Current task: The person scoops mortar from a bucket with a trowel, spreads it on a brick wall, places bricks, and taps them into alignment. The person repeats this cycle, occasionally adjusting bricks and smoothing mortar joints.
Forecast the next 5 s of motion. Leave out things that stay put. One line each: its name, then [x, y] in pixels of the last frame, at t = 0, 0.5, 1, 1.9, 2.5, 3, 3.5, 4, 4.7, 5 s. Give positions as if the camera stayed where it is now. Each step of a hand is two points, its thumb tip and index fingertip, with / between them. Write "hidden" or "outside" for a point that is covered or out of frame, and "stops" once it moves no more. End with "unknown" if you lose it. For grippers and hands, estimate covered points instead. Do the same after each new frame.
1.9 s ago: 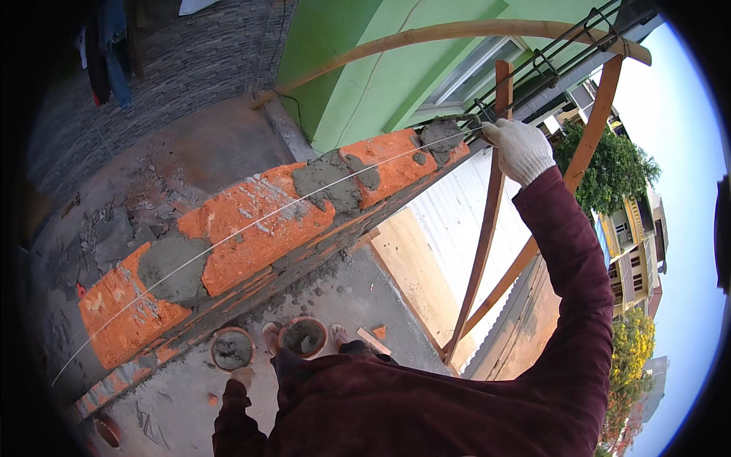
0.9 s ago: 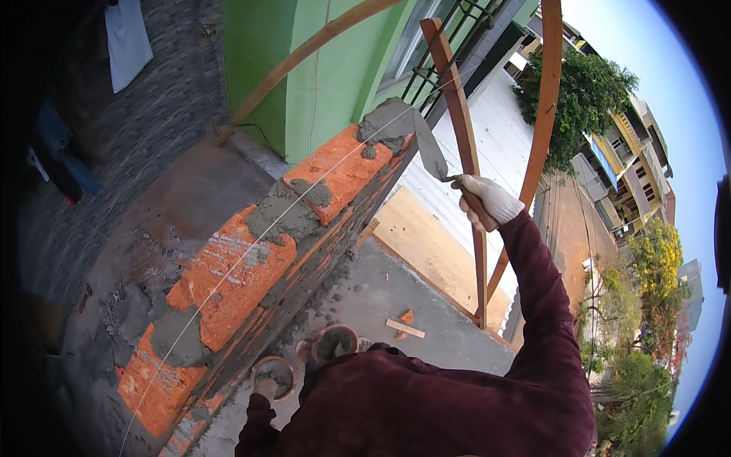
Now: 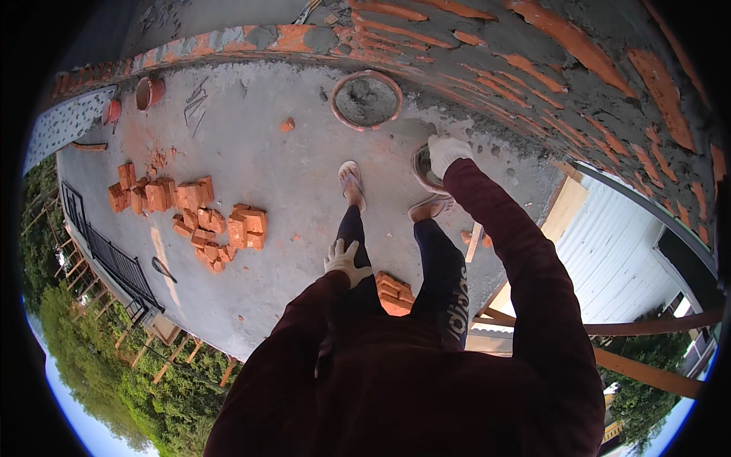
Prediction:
steel trowel with wooden handle: [420, 135] [380, 93] [380, 106] [606, 316] hidden hidden hidden [711, 273] [423, 133] [383, 106]
left hand: [370, 269]/[353, 241] [349, 263]/[343, 246] [347, 264]/[343, 247] [339, 207]/[332, 183] [385, 192]/[370, 174] [388, 164]/[379, 151] [421, 149]/[424, 140] [435, 162]/[428, 148] [385, 269]/[373, 239] [369, 267]/[361, 246]
right hand: [436, 151]/[437, 146] [401, 105]/[400, 101] [389, 130]/[390, 126] [590, 395]/[594, 366] unknown

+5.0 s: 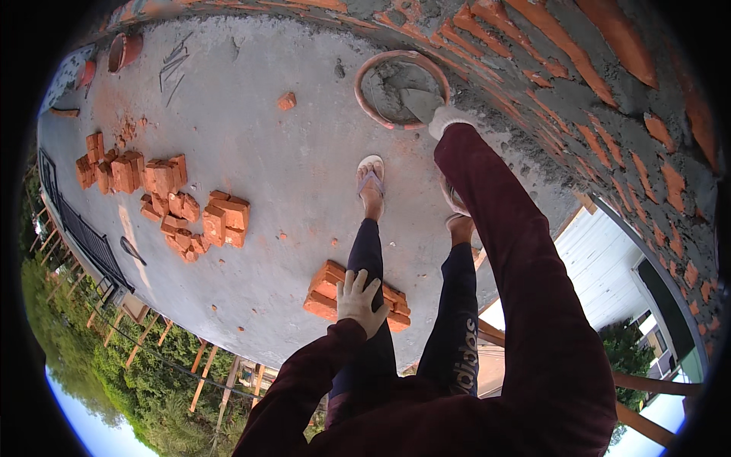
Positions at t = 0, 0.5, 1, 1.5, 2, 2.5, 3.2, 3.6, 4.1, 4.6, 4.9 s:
steel trowel with wooden handle: [421, 105] [403, 113] [502, 233] hidden hidden hidden [582, 240] [476, 215] [458, 204] [305, 383] outside
orange clay brick: [320, 303] [320, 303] [320, 303] [320, 303] [320, 303] [320, 303] [320, 303] [320, 303] [318, 305] [302, 408] outside
left hand: [386, 307]/[377, 280] [378, 307]/[370, 282] [365, 265]/[357, 231] [367, 161]/[368, 134] [356, 194]/[344, 155] [438, 239]/[418, 188] [388, 343]/[383, 337] [387, 326]/[362, 324] [327, 299]/[314, 303] [308, 425]/[309, 383] outside
right hand: [432, 126]/[439, 122] [419, 141]/[422, 133] [496, 302]/[499, 283] unknown

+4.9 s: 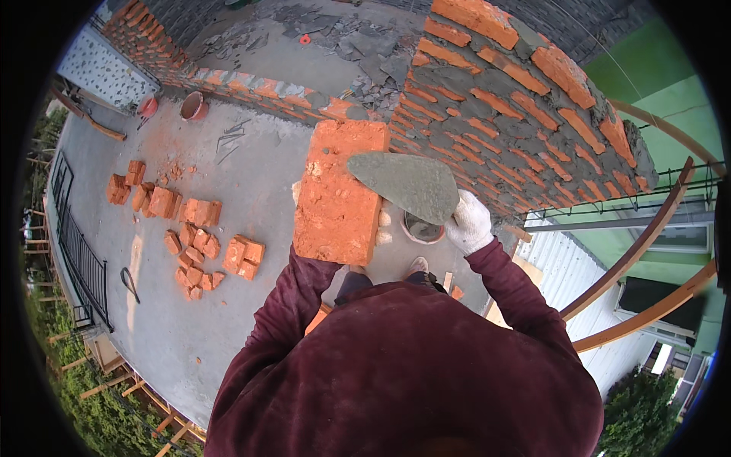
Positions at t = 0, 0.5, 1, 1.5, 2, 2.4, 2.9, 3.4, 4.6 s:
steel trowel with wooden handle: [411, 186] [524, 176] [552, 262] [483, 301] [488, 299] [490, 290] [511, 277] [675, 237] [672, 171]
orange clay brick: [340, 192] [496, 192] [564, 149] [682, 79] [654, 151] [651, 162] stops
left hand: [299, 185]/[357, 177] [514, 214]/[515, 188] [547, 117]/[578, 156] unknown
right hand: [447, 214]/[445, 195] [561, 234]/[543, 228] [557, 298]/[543, 300] [471, 306]/[461, 309] [479, 303]/[472, 307] [481, 296]/[475, 299] [501, 287]/[496, 290] [650, 263]/[655, 257] [680, 179]/[675, 181]

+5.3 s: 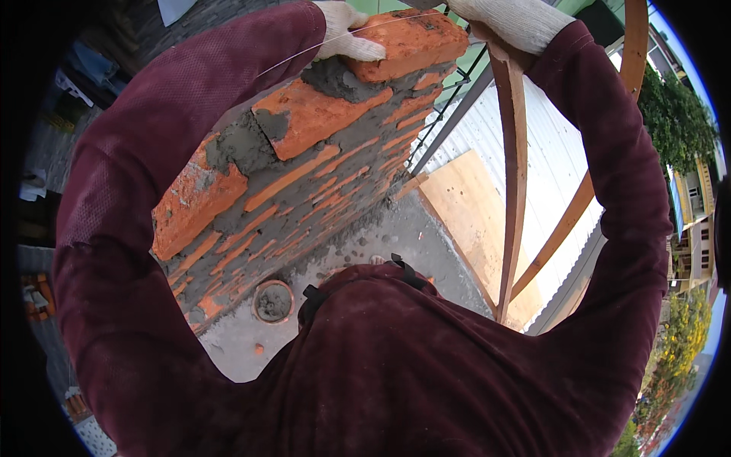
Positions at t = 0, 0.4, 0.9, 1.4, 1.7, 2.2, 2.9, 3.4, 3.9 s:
steel trowel with wooden handle: [425, 3] [422, 18] [449, 23] [412, 13] [522, 48] [422, 98] [371, 287] [347, 304] [318, 287]
left hand: [381, 57]/[366, 36] [382, 53]/[367, 31] [371, 52]/[361, 17] [371, 40]/[352, 22] [377, 55]/[361, 18] outside [331, 373]/[331, 371] [264, 313]/[261, 320] [280, 305]/[287, 305]
right hand: [458, 4]/[462, 17] [469, 6]/[490, 32] [475, 4]/[489, 22] [453, 13]/[468, 24] [516, 15]/[503, 28] [424, 137]/[394, 140] [395, 301]/[397, 291] [368, 324]/[372, 319] [335, 294]/[334, 288]

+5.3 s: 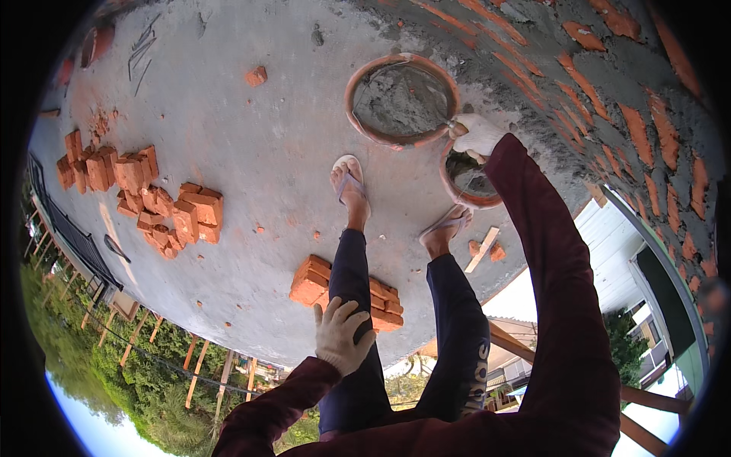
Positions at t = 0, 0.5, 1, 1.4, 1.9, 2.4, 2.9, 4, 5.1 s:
steel trowel with wooden handle: [420, 113] [530, 252] hidden hidden hidden hidden hidden hidden [613, 281]
left hand: [371, 335]/[366, 316] [354, 301]/[344, 273] [330, 225]/[309, 188] [400, 285]/[373, 254] [430, 194]/[418, 173] [470, 184]/[453, 164] [454, 167]/[435, 156] [425, 145]/[414, 138] [412, 342]/[385, 299]
right hand: [456, 145]/[455, 137] [548, 322]/[555, 309] unknown

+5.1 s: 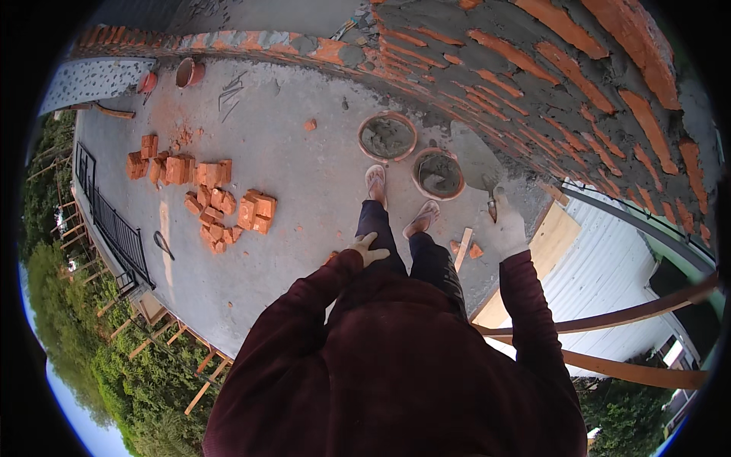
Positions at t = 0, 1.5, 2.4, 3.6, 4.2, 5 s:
steel trowel with wooden handle: [479, 166] [392, 142] [679, 152] [654, 108] [659, 178] [516, 157]
left hand: [387, 253]/[373, 232] [361, 256]/[357, 244] [385, 206]/[378, 189] [403, 160]/[402, 157] [388, 159]/[387, 154] [359, 272]/[358, 265]
right hand: [488, 213]/[495, 202] [396, 166]/[400, 164] [677, 262]/[681, 258] [634, 184]/[628, 178] [640, 248]/[633, 241] [522, 208]/[532, 204]

